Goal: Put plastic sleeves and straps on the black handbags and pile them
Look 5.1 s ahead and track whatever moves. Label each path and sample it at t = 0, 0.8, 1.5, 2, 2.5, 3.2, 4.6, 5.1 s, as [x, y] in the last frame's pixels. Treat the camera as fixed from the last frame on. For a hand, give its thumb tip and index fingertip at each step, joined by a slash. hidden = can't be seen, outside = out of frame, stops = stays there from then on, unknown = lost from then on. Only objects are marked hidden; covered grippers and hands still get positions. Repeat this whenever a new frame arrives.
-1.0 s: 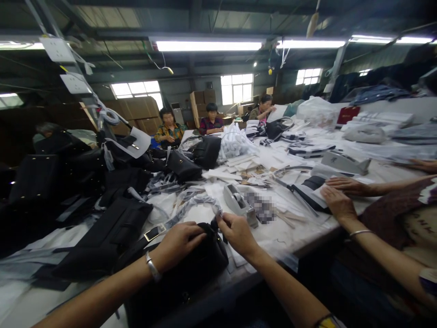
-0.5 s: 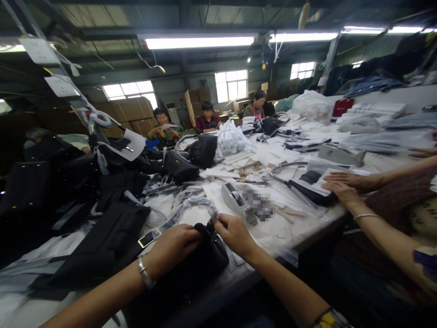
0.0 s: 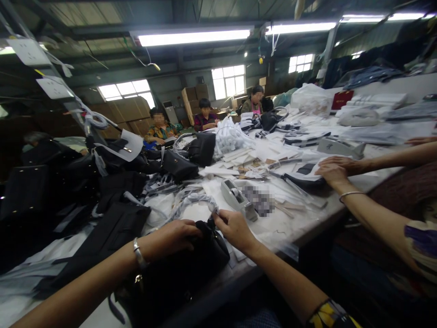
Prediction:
black handbag with plastic-wrapped handle: [179, 270] [181, 270] [178, 275] [179, 275] [178, 274] [178, 273] [163, 273] [151, 266]
left hand: [192, 245]/[204, 242] [202, 241]/[202, 247] [204, 240]/[206, 240] [202, 243]/[201, 246] [204, 245]/[204, 241] [199, 243]/[203, 239] [181, 247]/[191, 238] [102, 309]/[109, 292]
right hand: [215, 214]/[220, 228] [214, 214]/[220, 228] [212, 214]/[219, 227] [212, 212]/[220, 226] [212, 212]/[217, 226] [212, 213]/[219, 227] [198, 203]/[204, 213] [183, 207]/[187, 191]

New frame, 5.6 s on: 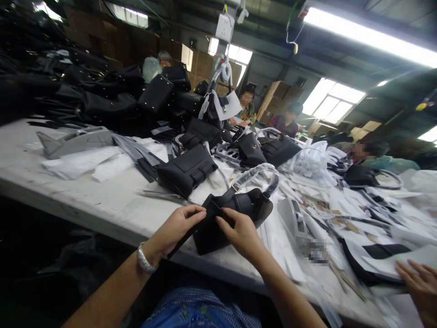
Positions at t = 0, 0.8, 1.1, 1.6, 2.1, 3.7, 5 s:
black handbag with plastic-wrapped handle: [231, 219] [232, 218] [232, 218] [231, 217] [230, 217] hidden [248, 215]
left hand: [207, 213]/[209, 215] [209, 214]/[209, 211] [209, 215]/[209, 211] [210, 214]/[206, 210] [212, 215]/[205, 215] [207, 206]/[206, 199] [201, 193]/[201, 192]
right hand: [219, 218]/[214, 211] [218, 213]/[213, 213] [216, 215]/[214, 214] [214, 213]/[215, 219] [216, 216]/[217, 221] unknown

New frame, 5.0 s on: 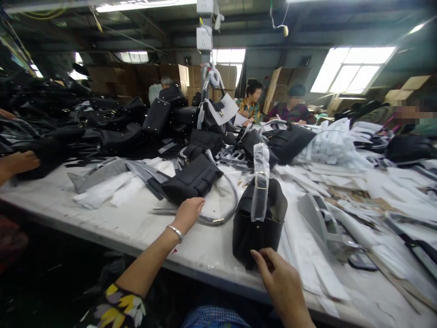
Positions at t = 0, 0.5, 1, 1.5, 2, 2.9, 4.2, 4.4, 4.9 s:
black handbag with plastic-wrapped handle: [259, 221] [260, 222] [264, 226] [266, 222] [266, 222] [263, 225] [266, 219] [264, 212] [260, 212]
clear plastic sleeve: hidden hidden [217, 234] [233, 249] [236, 262] [231, 288] [257, 261] [254, 264] [247, 260]
left hand: [206, 204]/[206, 203] [201, 200]/[199, 197] [218, 235]/[218, 237] [229, 262]/[226, 246] [212, 203]/[208, 199] [232, 286]/[229, 287] [257, 242]/[254, 239] [253, 237]/[250, 235] [245, 248]/[241, 246]
right hand: [253, 253]/[258, 261] [257, 254]/[259, 262] [266, 274]/[263, 265] [238, 247]/[234, 249] [244, 251]/[239, 257] [258, 270]/[256, 275] [264, 247]/[258, 246] [258, 238]/[253, 244] [252, 235]/[248, 242]

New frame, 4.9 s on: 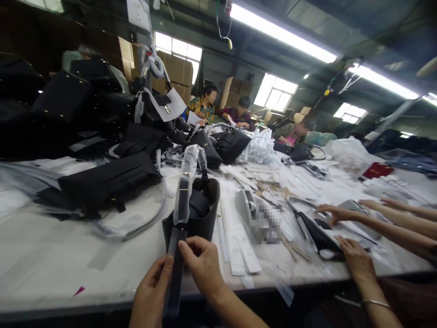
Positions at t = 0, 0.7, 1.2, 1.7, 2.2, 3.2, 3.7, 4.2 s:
black handbag with plastic-wrapped handle: [193, 217] [184, 224] [188, 230] [187, 229] [191, 227] hidden hidden [190, 231]
clear plastic sleeve: [175, 273] [153, 290] [161, 279] [156, 283] [152, 305] hidden hidden [165, 268]
left hand: [173, 260]/[173, 257] [159, 263]/[161, 256] [158, 285]/[173, 264] [150, 311]/[171, 292] [170, 275]/[170, 268] unknown
right hand: [181, 244]/[179, 252] [166, 251]/[167, 260] [174, 246]/[171, 262] [167, 254]/[165, 273] [170, 256]/[165, 276] [279, 218]/[271, 220] [273, 240]/[269, 245] [272, 243]/[269, 249]

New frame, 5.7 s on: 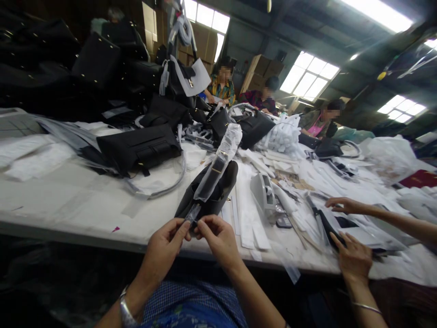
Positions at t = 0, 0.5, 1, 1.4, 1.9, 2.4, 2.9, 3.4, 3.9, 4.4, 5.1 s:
black handbag with plastic-wrapped handle: [208, 196] [208, 193] [209, 196] [212, 192] [210, 191] [205, 192] [204, 192] [202, 171] [202, 197] [204, 199] [210, 197]
clear plastic sleeve: [186, 228] [186, 226] [184, 232] [185, 246] [187, 240] [190, 239] [186, 241] hidden hidden hidden hidden
clear plastic sleeve: [132, 209] [132, 209] [132, 209] [132, 209] [132, 209] [132, 209] [132, 209] [132, 209] [132, 209] [140, 206] [151, 201]
left hand: [190, 224]/[190, 234] [192, 227]/[194, 228] [185, 226]/[188, 243] [194, 230]/[193, 246] [195, 229]/[193, 247] [195, 231]/[198, 240] [189, 218]/[200, 224] [165, 207]/[167, 194] [200, 226]/[184, 197] [155, 192]/[156, 188] [165, 195]/[162, 200]
right hand: [200, 222]/[199, 225] [194, 217]/[193, 222] [201, 224]/[197, 224] [201, 224]/[203, 226] [193, 222]/[197, 223] [193, 217]/[192, 218] [247, 147]/[229, 150] [226, 88]/[235, 105] [209, 139]/[207, 123] [204, 221]/[209, 220] [206, 222]/[197, 227]

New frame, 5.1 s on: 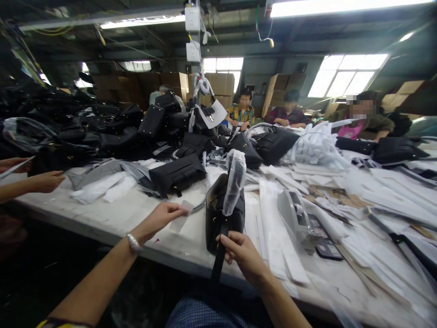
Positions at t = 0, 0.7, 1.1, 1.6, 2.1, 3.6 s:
clear plastic sleeve: [181, 217] [177, 286] [178, 285] [172, 289] [213, 252] [213, 250]
left hand: [190, 211]/[189, 216] [187, 278]/[190, 281] [187, 280]/[188, 286] [189, 262]/[191, 276] [218, 229]/[224, 235] [208, 264]/[217, 252]
right hand: [222, 236]/[216, 242] [220, 227]/[216, 225] [222, 227]/[218, 225] [217, 231]/[213, 229] [228, 230]/[222, 241] [221, 227]/[221, 244]

